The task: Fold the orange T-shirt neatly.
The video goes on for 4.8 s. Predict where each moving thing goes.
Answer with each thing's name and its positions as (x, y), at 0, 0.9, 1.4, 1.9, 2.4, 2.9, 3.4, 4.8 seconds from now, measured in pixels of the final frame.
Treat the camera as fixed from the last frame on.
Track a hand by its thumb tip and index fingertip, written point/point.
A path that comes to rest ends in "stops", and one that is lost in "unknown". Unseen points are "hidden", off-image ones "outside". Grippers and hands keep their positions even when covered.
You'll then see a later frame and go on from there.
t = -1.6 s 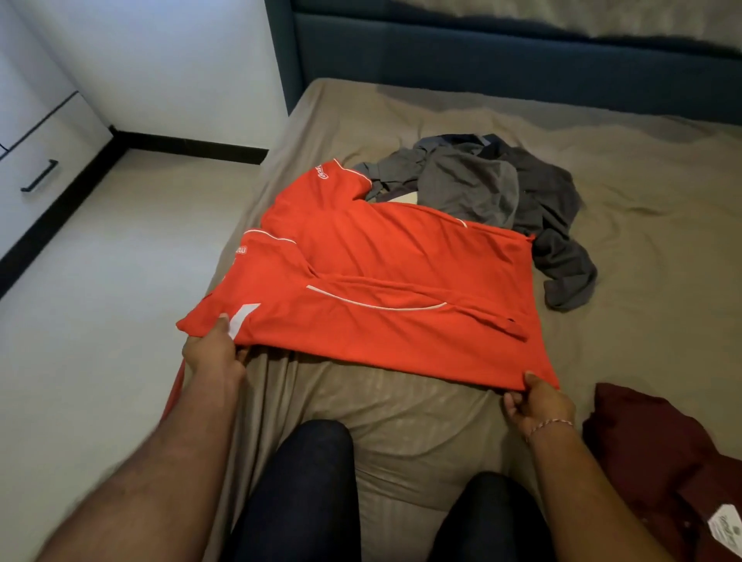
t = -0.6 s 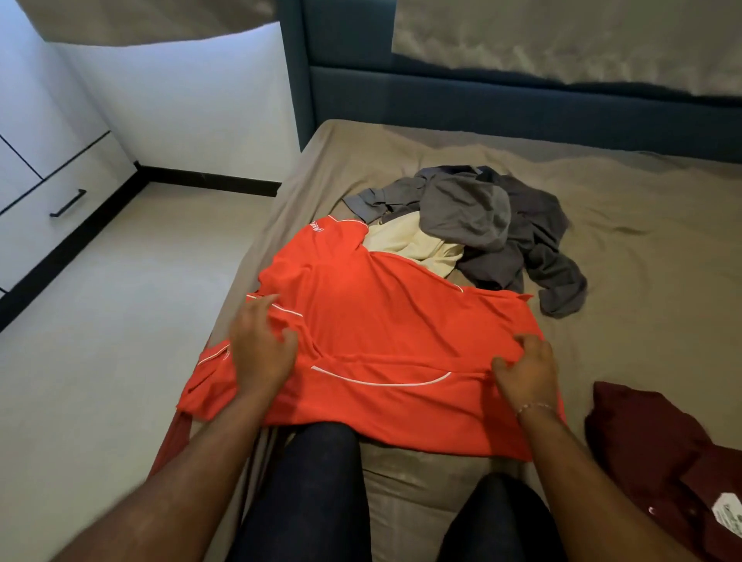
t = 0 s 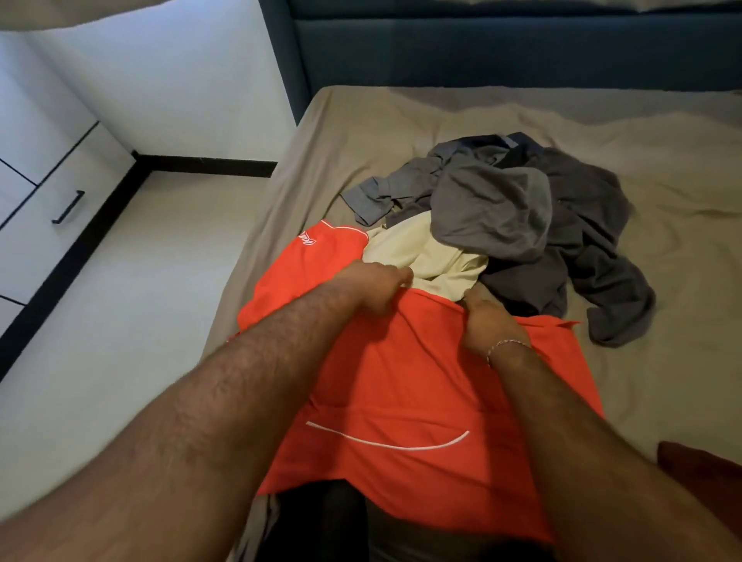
orange T-shirt: (406, 388) (401, 433) (389, 439) (381, 423) (330, 429) (328, 418) (426, 429) (476, 436)
left hand: (388, 309)/(402, 284) (236, 406)/(237, 402) (328, 506)/(334, 478) (501, 489)/(497, 448) (433, 422)/(471, 431) (446, 482)/(429, 432) (575, 476)/(589, 461) (447, 422)/(470, 422)
right hand: (472, 328)/(464, 301) (590, 438)/(598, 432) (601, 520)/(630, 508) (570, 472)/(581, 464) (497, 453)/(499, 441) (464, 466)/(458, 454) (603, 469)/(602, 450) (475, 449)/(478, 403)

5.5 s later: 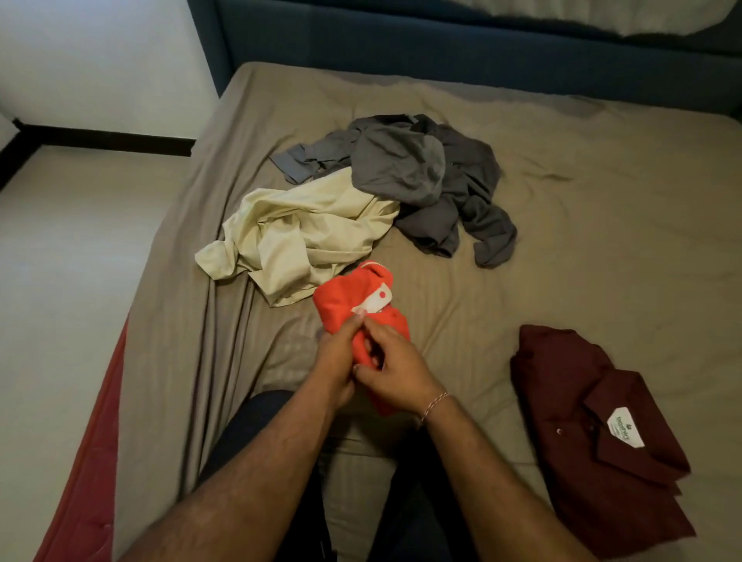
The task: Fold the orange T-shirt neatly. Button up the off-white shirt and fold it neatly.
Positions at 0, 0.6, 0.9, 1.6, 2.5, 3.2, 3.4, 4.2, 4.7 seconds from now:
orange T-shirt: (362, 313) (431, 325) (559, 266) (563, 285) stops
off-white button-up shirt: (301, 235) (301, 235) (301, 235) (301, 235) (295, 217) (318, 286) (327, 314) (339, 363) (330, 407)
left hand: (366, 314)/(373, 323) (409, 316)/(410, 302) (537, 244)/(537, 221) (359, 289)/(357, 280) (294, 263)/(305, 252) (337, 372)/(357, 376) (270, 324)/(298, 334) (291, 357)/(251, 318) (292, 319)/(312, 322)
right hand: (356, 369)/(352, 321) (460, 347)/(455, 332) (589, 281)/(591, 268) (385, 303)/(405, 275) (307, 288)/(315, 254) (341, 303)/(329, 292) (339, 326)/(323, 325) (387, 357)/(360, 337) (350, 413)/(323, 392)

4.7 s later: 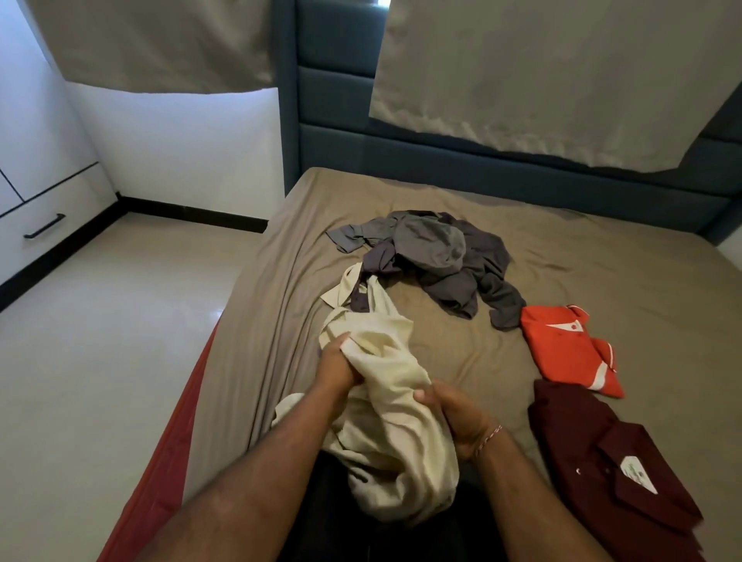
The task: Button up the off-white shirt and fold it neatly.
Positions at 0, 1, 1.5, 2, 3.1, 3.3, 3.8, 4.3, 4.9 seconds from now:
off-white button-up shirt: (386, 406) (322, 395) (335, 399) (327, 399) (345, 397) (350, 411) (348, 366) (336, 251) (348, 361)
left hand: (359, 337)/(371, 343) (221, 354)/(210, 336) (275, 386)/(275, 385) (323, 368)/(316, 364) (353, 325)/(341, 272) (385, 314)/(399, 279) (370, 206)/(369, 204) outside (373, 240)/(371, 224)
right hand: (410, 396)/(384, 390) (349, 371)/(344, 378) (390, 385)/(404, 376) (329, 406)/(326, 408) (381, 313)/(380, 304) (382, 306)/(384, 283) (389, 237)/(381, 259) (413, 206)/(407, 211) (389, 235)/(361, 231)

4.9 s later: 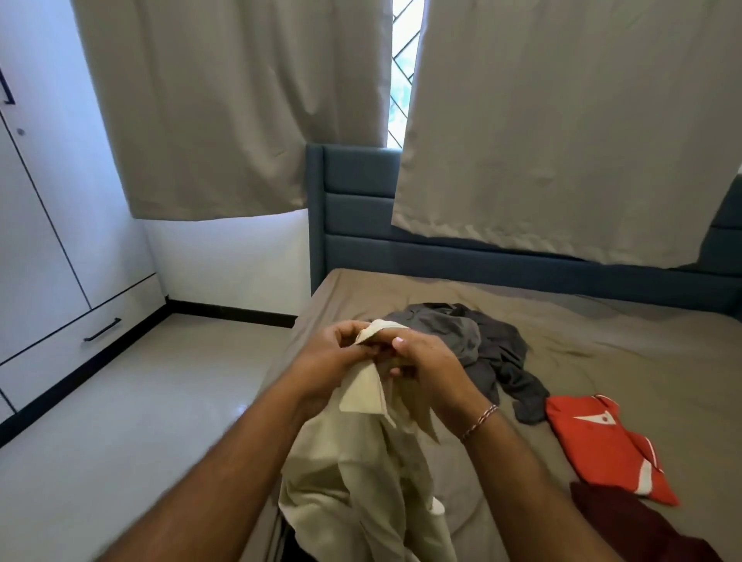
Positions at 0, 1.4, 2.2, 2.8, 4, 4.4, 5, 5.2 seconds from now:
off-white button-up shirt: (362, 458) (367, 444) (451, 187) (437, 220) (427, 216) (438, 216) (440, 221) (441, 228)
left hand: (382, 345)/(380, 330) (300, 348)/(309, 337) (373, 126)/(368, 130) (439, 205)/(431, 219) (438, 206)/(437, 218) (436, 211)/(444, 209) (429, 212)/(435, 216) (426, 215)/(434, 217)
right hand: (394, 341)/(371, 338) (453, 399)/(452, 383) (539, 138)/(537, 146) (462, 207)/(455, 212) (442, 205)/(439, 208) (449, 210)/(449, 202) (443, 203)/(441, 201) (447, 207)/(440, 202)

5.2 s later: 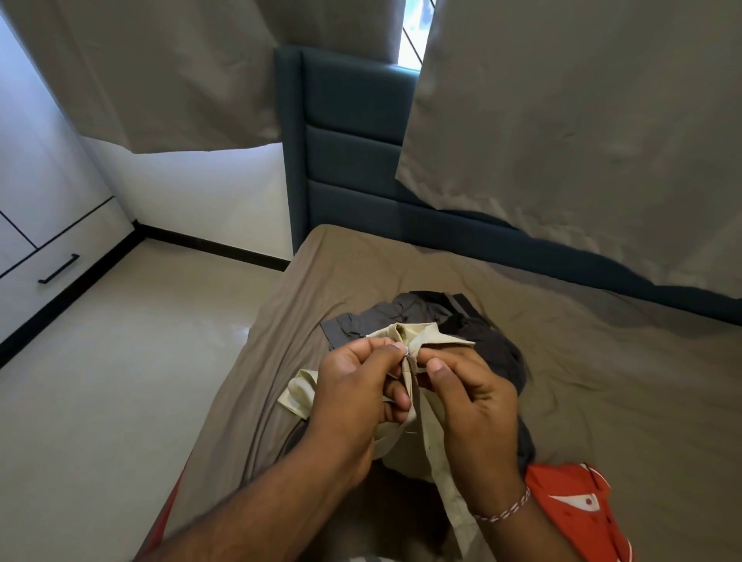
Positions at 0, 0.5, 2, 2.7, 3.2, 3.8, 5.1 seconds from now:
off-white button-up shirt: (414, 400) (408, 424) (409, 408) (393, 413) (386, 392) (406, 395) (422, 442)
left hand: (397, 347)/(411, 351) (405, 347)/(413, 353) (413, 342)/(411, 334) (346, 321)/(352, 310) (318, 288)/(324, 278) (370, 299)/(375, 292) (413, 395)/(412, 387)
right hand: (434, 356)/(422, 349) (422, 357)/(423, 334) (418, 348)/(407, 340) (404, 370)/(403, 376) (443, 369)/(440, 381) (454, 348)/(449, 356) (418, 391)/(421, 390)

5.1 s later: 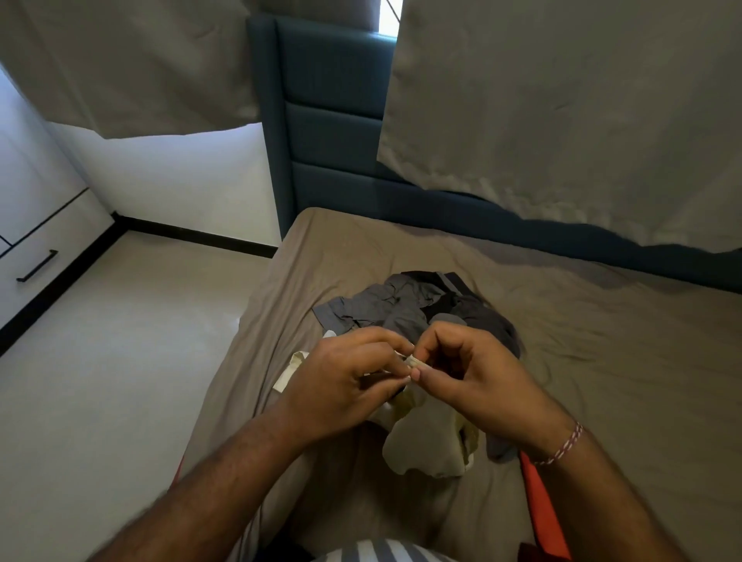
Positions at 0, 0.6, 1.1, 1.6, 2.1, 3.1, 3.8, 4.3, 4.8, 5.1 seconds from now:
off-white button-up shirt: (417, 423) (414, 433) (415, 424) (414, 421) (390, 395) (425, 410) (425, 426) (413, 440) (403, 430) (387, 409)
left hand: (407, 376)/(405, 368) (407, 390)/(403, 384) (409, 367)/(403, 360) (396, 358)/(393, 349) (328, 314)/(334, 291) (418, 350)/(413, 339) (419, 364)/(412, 356) (411, 360)/(405, 354) (337, 341)/(356, 332) (321, 307)/(314, 287)
right hand: (411, 371)/(414, 370) (406, 386)/(410, 385) (408, 363)/(412, 365) (408, 357)/(406, 373) (425, 374)/(421, 371) (444, 338)/(431, 334) (425, 359)/(427, 354) (415, 362)/(403, 352) (439, 376)/(443, 370) (456, 368)/(454, 362)

